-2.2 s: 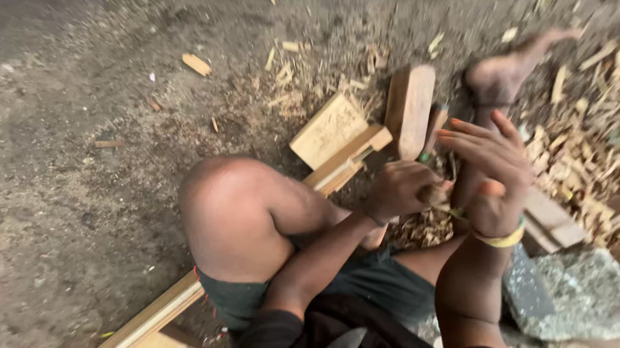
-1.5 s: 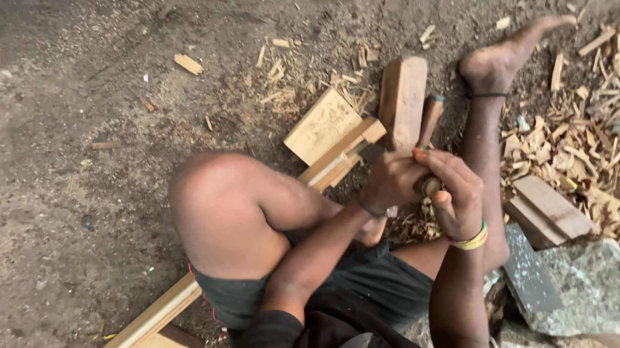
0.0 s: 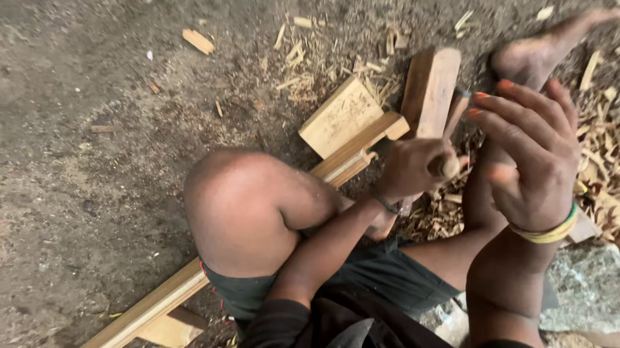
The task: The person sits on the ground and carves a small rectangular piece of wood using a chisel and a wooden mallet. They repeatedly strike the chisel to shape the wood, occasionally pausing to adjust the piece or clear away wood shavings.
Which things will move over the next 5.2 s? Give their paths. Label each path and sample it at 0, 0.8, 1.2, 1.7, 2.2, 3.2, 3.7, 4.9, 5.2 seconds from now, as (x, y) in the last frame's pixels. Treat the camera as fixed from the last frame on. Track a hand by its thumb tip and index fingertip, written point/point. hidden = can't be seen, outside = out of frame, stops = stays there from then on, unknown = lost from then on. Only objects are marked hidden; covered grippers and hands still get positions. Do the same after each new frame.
wide-blade chisel with light wooden handle: (439, 167) (433, 167) (441, 180) (455, 201) (520, 295) (487, 276) (439, 175) (372, 152) (362, 167)
long slotted wooden rail: (184, 283) (184, 283) (184, 283) (184, 283) (126, 291) (105, 280) (108, 279) (54, 277) (29, 290)
left hand: (459, 166)/(448, 157) (450, 163)/(439, 155) (428, 130)/(420, 129) (313, 245)/(293, 218) (159, 235)/(169, 213) (157, 214)/(158, 196) (194, 216)/(188, 209) (111, 228)/(98, 218) (101, 224)/(94, 218)
right hand: (475, 167)/(464, 122) (440, 153)/(410, 136) (391, 139)/(402, 125) (429, 155)/(425, 154) (598, 291)/(574, 280) (551, 253)/(533, 256) (359, 123)/(370, 88) (419, 58)/(408, 73) (399, 54)/(402, 62)

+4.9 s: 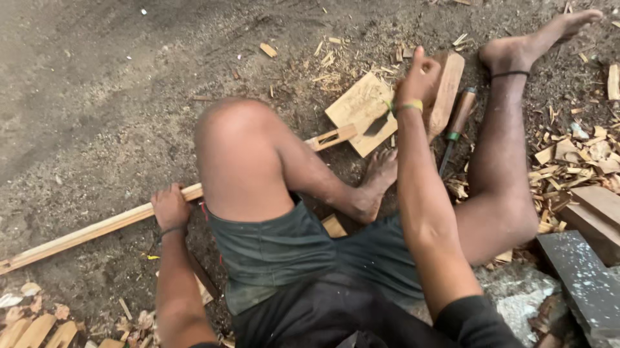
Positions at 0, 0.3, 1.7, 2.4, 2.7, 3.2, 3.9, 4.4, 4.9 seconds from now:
wide-blade chisel with light wooden handle: (388, 113) (385, 134) (383, 117) stops
narrow chisel with green-banded brown handle: (455, 130) (455, 130) (432, 140) (458, 108) (453, 114) (331, 68) (329, 83) (348, 113) (352, 132)
wooden mallet: (443, 97) (443, 97) (443, 97) (443, 97) (443, 97) (443, 97) (421, 121) (503, 114) (417, 157)
long slotted wooden rail: (145, 212) (131, 212) (126, 218) (123, 220) (170, 199) stops
left hand: (187, 199)/(182, 188) (183, 192)/(180, 186) (172, 200)/(168, 191) (166, 208)/(162, 199) (180, 133)/(167, 122) (341, 94)/(338, 76) (345, 109)/(336, 106) (366, 131)/(357, 118) (367, 160)/(368, 143)
right hand: (422, 54)/(418, 70) (409, 58)/(414, 67) (423, 147)/(435, 144) (438, 121)/(425, 119) (416, 113)/(430, 109) (334, 125)/(343, 104) (394, 151)/(416, 147) (460, 156)/(452, 158) (438, 208)/(471, 187)

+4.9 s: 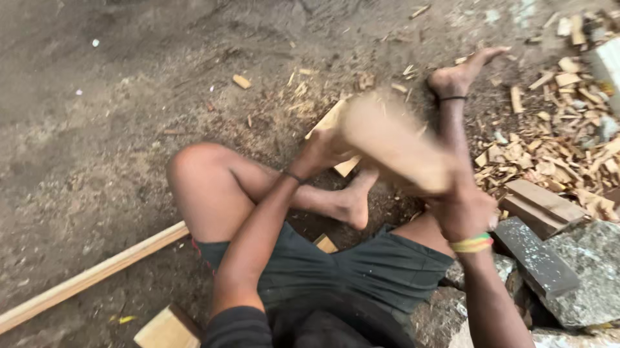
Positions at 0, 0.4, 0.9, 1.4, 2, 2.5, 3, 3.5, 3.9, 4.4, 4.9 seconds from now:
narrow chisel with green-banded brown handle: (338, 134) (342, 143) (333, 150) (341, 144) (312, 118) (323, 106) (298, 106) (312, 112) (307, 105) (349, 115) (357, 139)
wooden mallet: (399, 147) (481, 112) (382, 136) (424, 167) (442, 191) (441, 182) (437, 175) (430, 174) (429, 174) (447, 153) (414, 125)
left hand: (354, 156)/(353, 139) (351, 151)/(345, 138) (348, 160)/(341, 152) (353, 139)/(350, 132) (336, 119)/(323, 116) (337, 109)/(334, 88) (321, 114)/(310, 105) (336, 110)/(330, 109) (328, 99)/(323, 105) (366, 118)/(357, 107) (379, 144)/(368, 125)
right hand: (425, 191)/(451, 167) (435, 169)/(473, 151) (399, 178)/(431, 142) (405, 206)/(425, 190) (417, 228)/(421, 228) (416, 219)/(422, 219) (418, 215)/(420, 218) (415, 216)/(421, 217) (416, 215)/(423, 215) (422, 203)/(449, 185) (446, 171)/(482, 134)

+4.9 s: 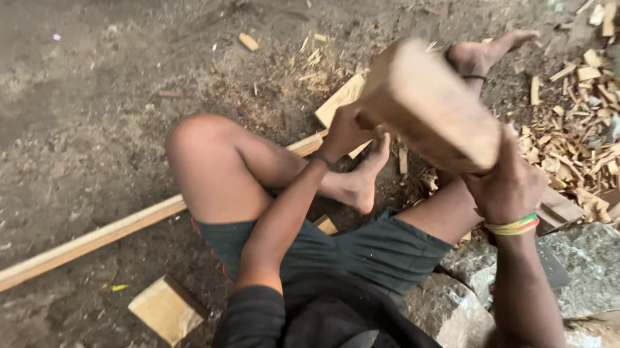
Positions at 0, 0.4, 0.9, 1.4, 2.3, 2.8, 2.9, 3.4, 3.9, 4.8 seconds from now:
narrow chisel with green-banded brown handle: (365, 120) (357, 108) (345, 91) (320, 84) (380, 87) (385, 99) (376, 109) (365, 104) (359, 108) (348, 116)
wooden mallet: (433, 111) (412, 126) (480, 140) (443, 146) (554, 91) (517, 53) (427, 95) (427, 95) (414, 139) (430, 199)
left hand: (388, 127)/(379, 105) (380, 129)/(378, 113) (370, 102)/(362, 98) (342, 84)/(336, 85) (398, 99)/(394, 69) (397, 112)/(392, 79) (399, 118)/(393, 97) (387, 124)/(389, 99) (379, 133)/(375, 118) (364, 130)/(360, 116)
right hand: (459, 163)/(505, 127) (441, 166)/(477, 137) (447, 183)/(490, 167) (425, 189)/(454, 174) (498, 130)/(514, 124) (476, 126)/(518, 94) (464, 138)/(503, 102) (446, 158)/(485, 124) (440, 184)/(472, 152) (421, 245)/(454, 232)

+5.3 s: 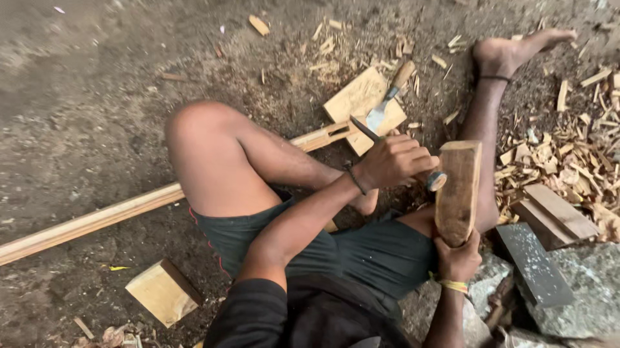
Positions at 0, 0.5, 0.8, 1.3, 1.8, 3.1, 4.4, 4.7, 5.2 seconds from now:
narrow chisel with green-banded brown handle: (397, 155) (397, 172) (396, 169) (409, 156) (403, 152) (387, 148) (400, 142) (393, 148) (360, 145)
wooden mallet: (457, 195) (460, 185) (465, 185) (509, 192) (575, 216) (483, 171) (611, 256) (590, 232) (495, 168)
left hand: (433, 169)/(431, 162) (435, 192)/(428, 189) (436, 188)/(428, 184) (456, 165)/(449, 156) (442, 166)/(431, 148) (442, 156)/(426, 143) (436, 148)/(423, 132) (430, 154)/(420, 137) (387, 156)/(382, 139)
right hand: (438, 235)/(470, 225) (446, 226)/(479, 216) (448, 226)/(482, 216) (452, 230)/(488, 224) (484, 231)/(509, 232) (484, 214)/(532, 211) (545, 252)/(590, 250) (525, 222)/(548, 226) (458, 217)/(503, 205)

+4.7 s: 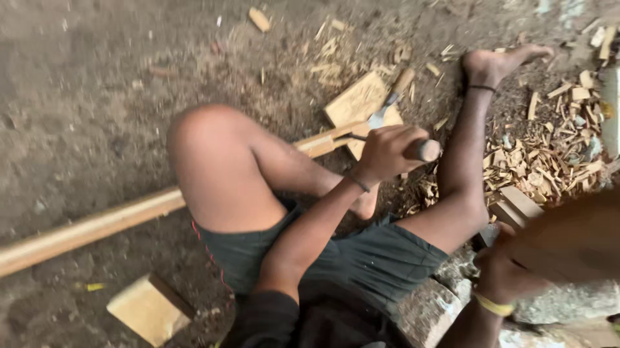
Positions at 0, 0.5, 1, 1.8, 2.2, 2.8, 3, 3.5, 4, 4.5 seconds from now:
narrow chisel with green-banded brown handle: (397, 146) (376, 139) (342, 90) (339, 79) (340, 102) (343, 113) (346, 122) (348, 133) (341, 135) (329, 159)
wooden mallet: (567, 242) (487, 176) (401, 164) (387, 158) (383, 157) (447, 132) (550, 122) (480, 112) (436, 118) (429, 119)
left hand: (433, 156)/(426, 139) (402, 153)/(399, 136) (358, 96)/(345, 59) (362, 93)/(352, 83) (365, 109)/(354, 108) (370, 123)/(359, 117) (372, 131)/(362, 120) (370, 144)/(355, 137) (361, 146)/(352, 139) (347, 157)/(338, 152)
right hand: (510, 229)/(531, 234) (447, 219)/(489, 211) (365, 200)/(362, 200) (358, 193)/(356, 193) (353, 190)/(353, 192) (405, 183)/(419, 170) (472, 170)/(491, 161) (478, 171)/(534, 147) (462, 179)/(499, 158) (426, 183)/(461, 162)

